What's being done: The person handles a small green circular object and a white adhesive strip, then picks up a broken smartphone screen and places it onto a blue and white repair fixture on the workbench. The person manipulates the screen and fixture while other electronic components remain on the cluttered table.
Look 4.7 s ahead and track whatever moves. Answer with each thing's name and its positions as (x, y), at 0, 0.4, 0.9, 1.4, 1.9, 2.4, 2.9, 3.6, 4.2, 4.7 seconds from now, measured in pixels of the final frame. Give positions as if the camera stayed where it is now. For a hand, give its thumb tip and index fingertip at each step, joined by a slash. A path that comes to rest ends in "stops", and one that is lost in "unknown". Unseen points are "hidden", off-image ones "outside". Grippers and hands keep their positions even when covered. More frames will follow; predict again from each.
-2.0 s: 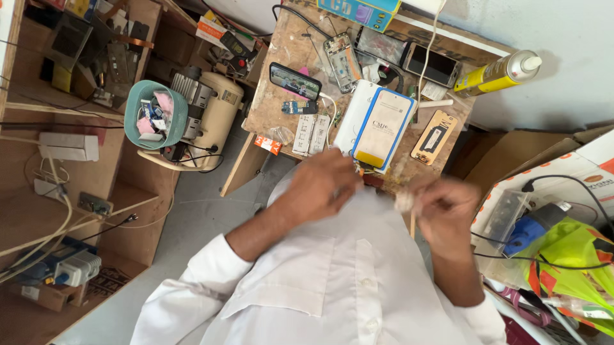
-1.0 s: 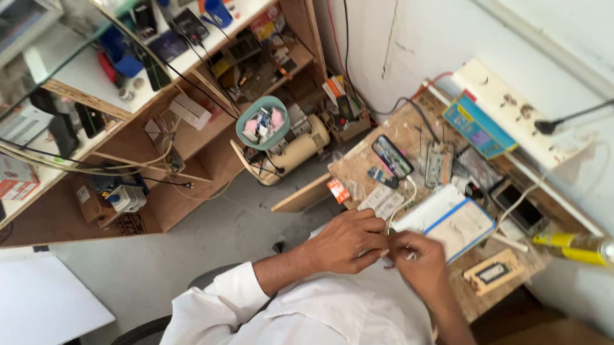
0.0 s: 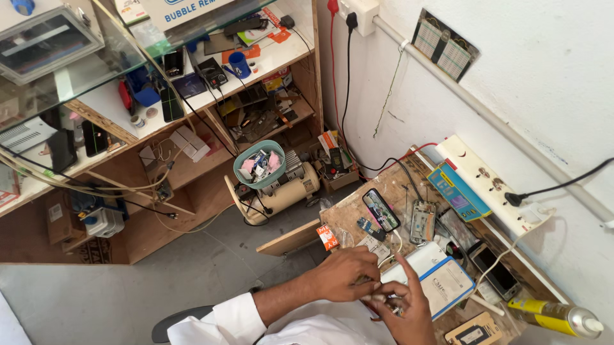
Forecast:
small clear wire spool with green label: hidden hidden hidden (382, 280) (411, 287) (425, 294) (440, 287) hidden hidden (379, 267)
thin stick tool with white wrapped end: (382, 299) (392, 290) (376, 286) hidden hidden hidden hidden (400, 288) (453, 305) outside
left hand: (371, 290)/(371, 286) (361, 297)/(362, 293) (359, 257)/(376, 257) (366, 268)/(375, 261) (368, 272)/(368, 271) (378, 275)/(391, 260) (381, 288)/(378, 286) (400, 287)/(410, 266) (383, 302)/(381, 302) (395, 278)/(394, 278)
right hand: (380, 302)/(402, 257) (394, 293)/(391, 284) (374, 292)/(378, 283) (384, 292)/(394, 283) (414, 302)/(412, 286) (424, 305)/(422, 290) (436, 296)/(436, 283) (398, 289)/(401, 275) (454, 314)/(459, 314) outside/(400, 338)

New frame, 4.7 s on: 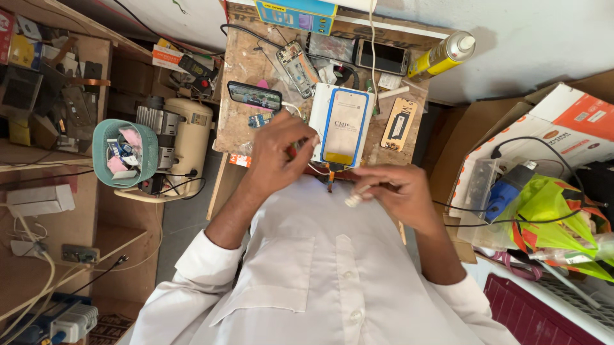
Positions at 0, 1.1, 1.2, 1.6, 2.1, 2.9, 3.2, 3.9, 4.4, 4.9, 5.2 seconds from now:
small clear wire spool with green label: (296, 149) (334, 192) (334, 195) (335, 205) (327, 218) (328, 206) (327, 194) (311, 186) (316, 151) (321, 122) (319, 126)
thin stick tool with white wrapped end: (355, 198) (380, 205) (369, 172) (374, 177) (343, 184) (348, 175) (365, 179) (348, 212) (414, 123) (425, 85) (425, 86)
left hand: (314, 143)/(313, 143) (355, 196)/(353, 192) (360, 209)/(357, 205) (347, 220)/(358, 211) (332, 226)/(347, 215) (330, 219)/(344, 209) (341, 208)/(349, 201) (326, 197)/(326, 190) (339, 140)/(345, 124) (328, 125)/(337, 95) (324, 135)/(335, 102)
right hand: (369, 187)/(359, 176) (381, 207)/(387, 201) (381, 184)/(384, 180) (379, 187)/(384, 184) (356, 190)/(358, 189) (355, 182)/(363, 181) (366, 182)/(389, 165) (353, 216)/(340, 160) (407, 131)/(403, 131) (413, 82)/(411, 88) (412, 85)/(411, 90)

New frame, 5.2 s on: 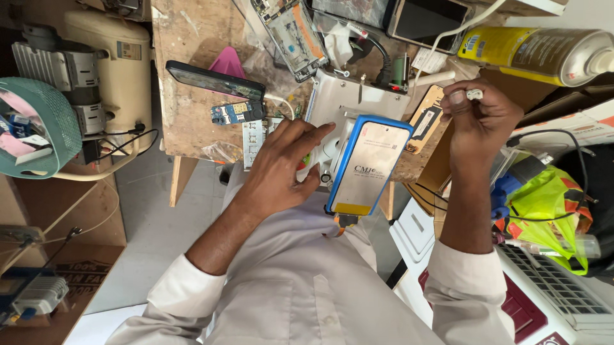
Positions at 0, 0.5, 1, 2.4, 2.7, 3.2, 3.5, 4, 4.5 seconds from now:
small clear wire spool with green label: (304, 161) (304, 160) (306, 162) (235, 173) hidden hidden hidden hidden (154, 209)
thin stick tool with white wrapped end: (474, 94) (472, 93) (466, 96) (416, 170) (450, 219) (432, 234) (409, 226) (462, 192) (398, 177)
left hand: (312, 170)/(330, 125) (312, 170)/(330, 124) (312, 170)/(333, 123) (252, 173)/(259, 155) (295, 203)/(309, 178) (271, 209)/(301, 186) (247, 194)/(268, 182) (271, 221)/(292, 201) (171, 210)/(193, 194)
right hand: (454, 89)/(449, 93) (450, 89)/(447, 94) (446, 91)/(442, 94) (405, 171)/(403, 174) (441, 210)/(437, 212) (424, 227)/(421, 227) (398, 223)/(397, 226) (454, 183)/(448, 186) (384, 177)/(383, 180)

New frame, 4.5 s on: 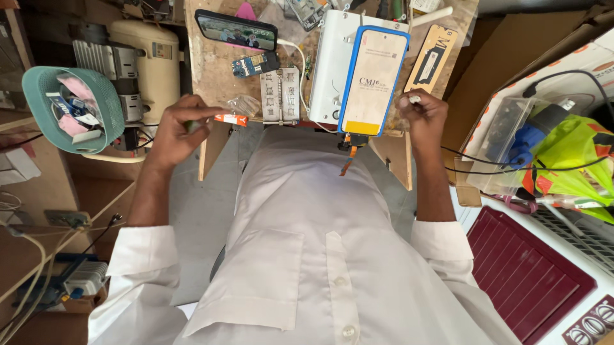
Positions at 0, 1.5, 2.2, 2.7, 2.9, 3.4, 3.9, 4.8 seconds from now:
thin stick tool with white wrapped end: (413, 99) (438, 106) (422, 108) (436, 148) (402, 129) (451, 204) (403, 159) (415, 164)
left hand: (206, 132)/(226, 112) (259, 187)/(268, 155) (261, 196)/(265, 171) (239, 146)/(256, 123) (206, 156)/(222, 132) (293, 133)/(322, 117) (210, 126)/(233, 103) (216, 112)/(246, 96)
right hand: (400, 102)/(399, 106) (426, 104)/(425, 105) (409, 109)/(409, 112) (425, 145)/(424, 144) (391, 129)/(390, 128) (442, 199)/(439, 200) (394, 155)/(393, 153) (407, 161)/(402, 166)

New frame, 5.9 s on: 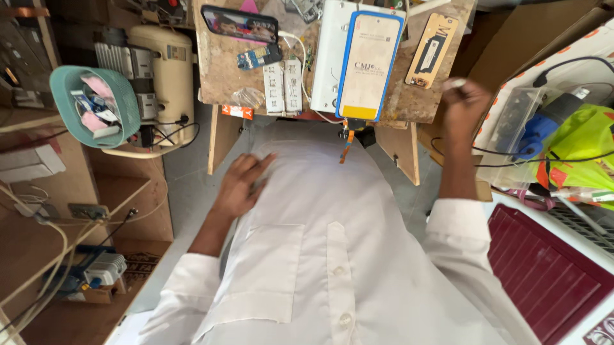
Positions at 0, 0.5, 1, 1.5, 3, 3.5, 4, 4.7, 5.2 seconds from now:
small clear wire spool with green label: hidden hidden (227, 168) hidden hidden (224, 80) hidden hidden hidden
thin stick tool with white wrapped end: (457, 84) (405, 94) (431, 146) (422, 181) (373, 171) (366, 181) (338, 191) (326, 173) (318, 163)
left hand: (265, 181)/(272, 154) (254, 211)/(261, 189) (237, 163)/(247, 140) (251, 139)/(271, 118) (222, 103)/(242, 86) (246, 81)/(247, 80) (249, 69)/(246, 68) (229, 64)/(227, 63) (215, 64)/(211, 63)
right hand: (444, 82)/(445, 84) (396, 102)/(398, 102) (420, 148)/(422, 146) (415, 179)/(416, 177) (364, 167)/(367, 165) (358, 178)/(361, 178) (330, 187)/(334, 187) (321, 168)/(327, 165) (317, 158)/(321, 159)

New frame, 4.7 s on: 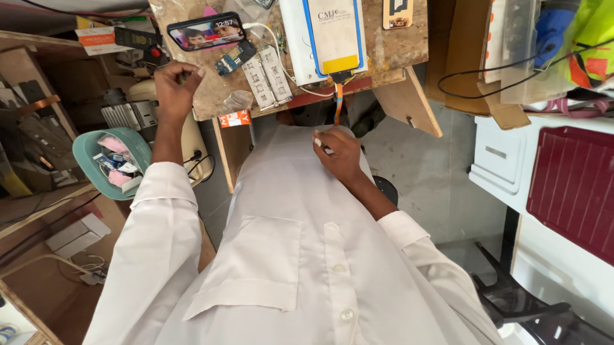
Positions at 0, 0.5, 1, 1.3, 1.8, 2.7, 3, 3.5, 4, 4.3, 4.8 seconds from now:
small clear wire spool with green label: hidden hidden hidden hidden (171, 110) (188, 111) (192, 109) (209, 126) (233, 124) (217, 139) (213, 120)
thin stick tool with white wrapped end: (319, 142) (307, 133) (345, 131) (486, 4) outside outside outside outside outside (435, 42) (435, 107)
left hand: (202, 73)/(199, 72) (189, 77)/(186, 78) (133, 56)/(124, 59) outside/(175, 1) (186, 93)/(181, 95) (202, 96)/(198, 97) (207, 95)/(203, 94) (231, 115)/(226, 104) (257, 119)/(252, 93) (233, 139)/(233, 113) (229, 116)/(235, 97)
right hand: (313, 138)/(317, 133) (304, 129)/(309, 129) (341, 132)/(339, 129) (465, 2)/(469, 6) outside outside outside outside outside (428, 49)/(434, 44) (425, 108)/(429, 116)

